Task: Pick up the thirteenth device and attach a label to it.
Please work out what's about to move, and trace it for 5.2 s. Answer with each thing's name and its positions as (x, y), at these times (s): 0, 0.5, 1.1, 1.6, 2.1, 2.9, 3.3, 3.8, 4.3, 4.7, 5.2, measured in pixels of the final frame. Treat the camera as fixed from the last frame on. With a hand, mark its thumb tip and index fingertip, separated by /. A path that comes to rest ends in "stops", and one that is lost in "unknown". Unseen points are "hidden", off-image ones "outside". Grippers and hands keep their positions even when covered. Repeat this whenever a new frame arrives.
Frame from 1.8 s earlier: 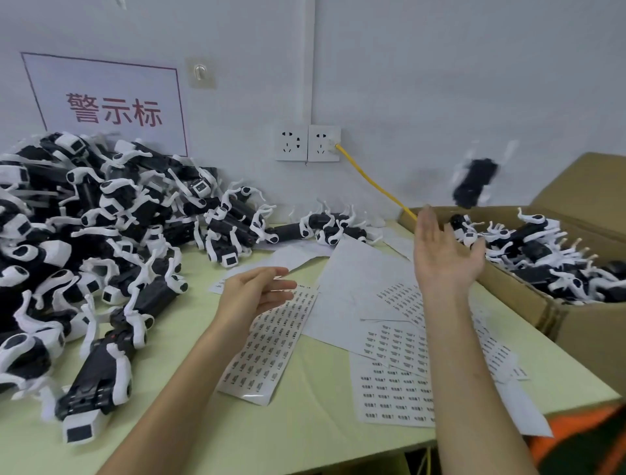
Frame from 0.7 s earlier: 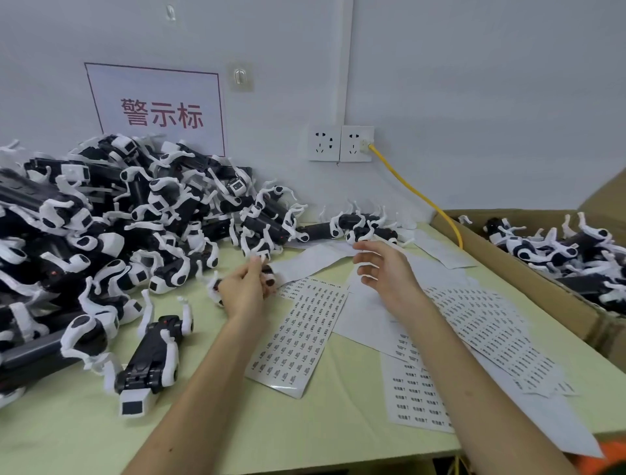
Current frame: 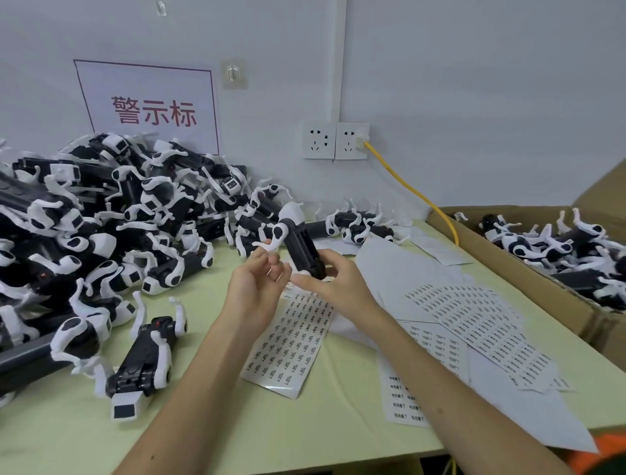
black and white robot dog toy: (301, 249) (304, 243) (319, 263) (319, 267) (297, 256) (275, 253) (267, 249) (281, 252) (290, 255) stops
glossy white label sheet: (291, 337) (291, 337) (291, 337) (291, 337) (291, 337) (314, 330) (325, 326) (325, 326) (309, 329) (307, 327) (301, 323)
left hand: (271, 256)/(271, 251) (292, 247)/(306, 243) (311, 259)/(312, 264) (307, 255)/(322, 262) (282, 246)/(303, 250) (259, 244)/(290, 251) (255, 241)/(283, 247) (267, 240)/(291, 248) (277, 243)/(296, 252) (276, 241)/(302, 250) (272, 239)/(299, 249)
right hand: (290, 277)/(300, 261) (304, 262)/(305, 246) (312, 248)/(323, 262) (324, 239)/(301, 249) (308, 260)/(307, 261) (322, 268)/(316, 254) (305, 269)/(307, 254) (308, 268)/(308, 253) (313, 263)/(308, 258) (314, 254)/(317, 262) (319, 258)/(316, 262)

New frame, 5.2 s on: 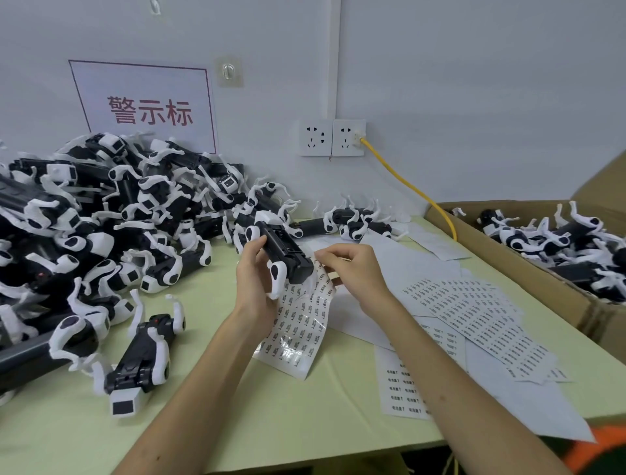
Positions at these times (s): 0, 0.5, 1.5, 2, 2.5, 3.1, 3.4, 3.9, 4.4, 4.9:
black and white robot dog toy: (285, 252) (288, 255) (281, 252) (299, 256) (320, 273) (321, 275) (294, 250) (263, 237) (260, 236) (258, 235)
small white label sticker: hidden (334, 255) (308, 255) hidden hidden hidden (327, 238) (280, 233) (273, 239) (272, 240)
left hand: (268, 235)/(295, 245) (274, 240)/(296, 250) (266, 240)/(289, 250) (288, 241)/(310, 249) (315, 258)/(326, 254) (320, 261)/(331, 258) (290, 242)/(293, 250) (268, 238)/(273, 239) (272, 243)/(264, 242) (272, 246)/(261, 242)
right hand: (316, 254)/(313, 258) (340, 245)/(334, 247) (308, 255)/(312, 257) (315, 253)/(309, 260) (318, 255)/(316, 261) (328, 258)/(324, 259) (331, 240)/(326, 241) (298, 262)/(276, 240) (285, 273)/(267, 244) (285, 273)/(266, 245)

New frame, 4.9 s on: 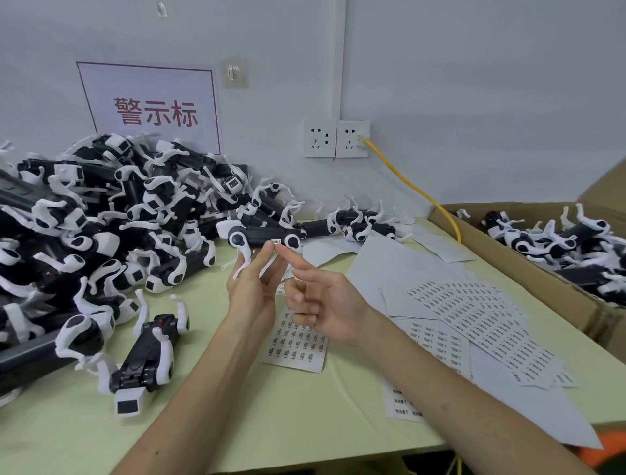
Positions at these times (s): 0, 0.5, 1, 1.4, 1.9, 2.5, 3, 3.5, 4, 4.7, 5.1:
black and white robot dog toy: (262, 236) (262, 234) (260, 235) (258, 235) (257, 236) (252, 238) (261, 240) (274, 234) (277, 231) (292, 242) (521, 170)
left hand: (276, 246)/(265, 243) (277, 241)/(263, 239) (277, 245)/(265, 244) (272, 244)/(257, 242) (270, 244)/(257, 246) (265, 245)/(252, 246) (270, 248)/(268, 246) (289, 246)/(283, 250) (281, 241)/(284, 241) (276, 254)/(286, 252) (282, 265)/(298, 256)
right hand: (289, 274)/(270, 246) (288, 273)/(270, 246) (286, 276)/(268, 247) (284, 276)/(267, 249) (284, 275)/(265, 249) (285, 272)/(262, 252) (311, 248)/(309, 241) (302, 248)/(296, 243) (296, 251)/(296, 244) (317, 243)/(306, 260) (496, 219)/(465, 211)

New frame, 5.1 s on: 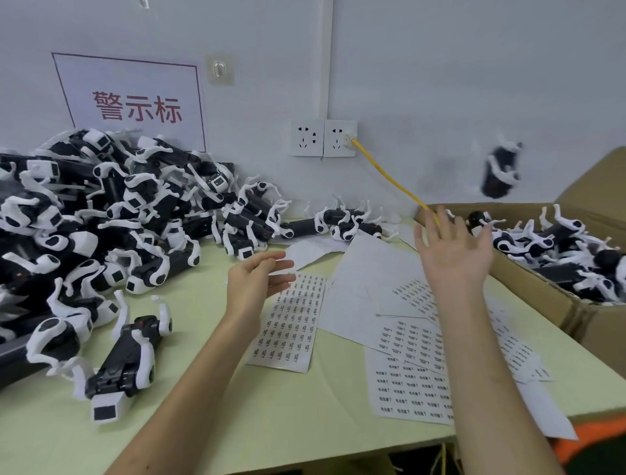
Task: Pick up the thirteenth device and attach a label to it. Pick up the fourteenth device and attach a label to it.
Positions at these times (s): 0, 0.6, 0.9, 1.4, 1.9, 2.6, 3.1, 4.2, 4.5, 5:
black and white robot dog toy: (502, 170) (577, 233) stops
black and white robot dog toy: (126, 360) (126, 360) (129, 362) (207, 324) (243, 277) (291, 264) (293, 242) (272, 243) (292, 246) (306, 256)
left hand: (268, 265)/(284, 255) (258, 256)/(264, 247) (192, 323)/(166, 295) (219, 292)/(242, 292) (242, 242)/(259, 240) (255, 248)/(267, 235) (298, 260)/(297, 239) (274, 238)/(282, 249) (285, 236)/(305, 247) (300, 244)/(320, 258)
right hand: (479, 219)/(449, 211) (362, 231)/(351, 233) (350, 235)/(340, 239) (336, 245)/(326, 250) (319, 257)/(310, 262) (299, 255)/(295, 242) (308, 260)/(298, 239) (308, 271)/(299, 264) (297, 249)/(297, 240) (318, 233)/(311, 250)

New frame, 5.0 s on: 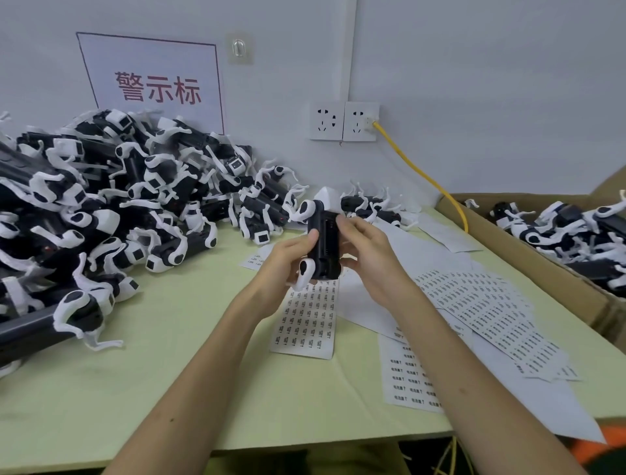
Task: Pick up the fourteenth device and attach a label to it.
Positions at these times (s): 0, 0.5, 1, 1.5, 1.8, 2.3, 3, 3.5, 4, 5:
black and white robot dog toy: (324, 239) (304, 226) (275, 228) (272, 225) (298, 228) (297, 230) (308, 236) (307, 238) (306, 237) (297, 237)
glossy white label sheet: (308, 310) (308, 310) (310, 312) (316, 305) (327, 288) (326, 295) (309, 306) (307, 306) (306, 305) (304, 292)
left hand: (317, 228)/(337, 243) (301, 216)/(316, 226) (270, 212)/(277, 213) (268, 213)/(288, 226) (293, 216)/(317, 231) (293, 218)/(314, 234) (307, 224)/(326, 238) (306, 224)/(324, 237) (304, 221)/(324, 231) (297, 222)/(301, 234)
right hand: (336, 218)/(328, 235) (323, 231)/(317, 220) (317, 281)/(329, 258) (323, 278)/(318, 238) (337, 252)/(342, 223) (314, 259)/(319, 247) (324, 253)/(322, 261) (323, 249)/(324, 250) (322, 251)/(320, 259) (342, 240)/(341, 242)

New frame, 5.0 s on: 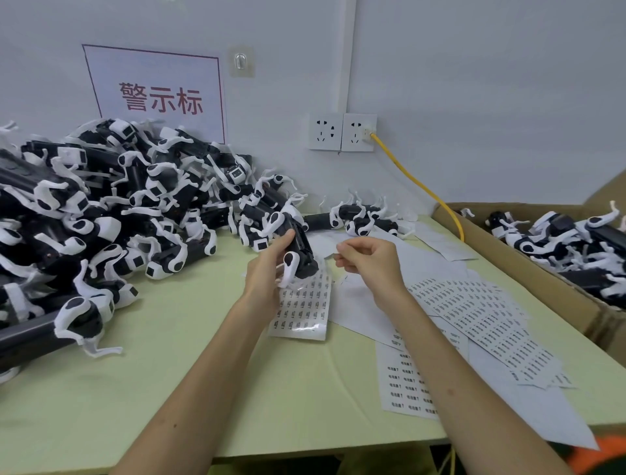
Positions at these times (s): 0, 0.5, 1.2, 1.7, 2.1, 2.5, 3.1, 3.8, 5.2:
black and white robot dog toy: (295, 245) (304, 243) (315, 244) (324, 252) (319, 245) (278, 232) (276, 226) stops
small white label sticker: (331, 256) (326, 245) hidden hidden hidden (328, 231) (291, 234) stops
left hand: (296, 231)/(299, 242) (297, 228)/(319, 243) (309, 230)/(329, 251) (320, 236)/(339, 252) (316, 230)/(330, 239) (282, 225)/(287, 230) (285, 230)/(288, 231) (296, 235)/(300, 235) (291, 237)/(285, 237)
right hand: (340, 248)/(339, 250) (327, 243)/(329, 256) (326, 247)/(327, 257) (333, 255)/(332, 255) (337, 246)/(335, 247) (338, 244)/(327, 236) (308, 262)/(288, 239) (308, 255)/(289, 237) (305, 255)/(286, 239)

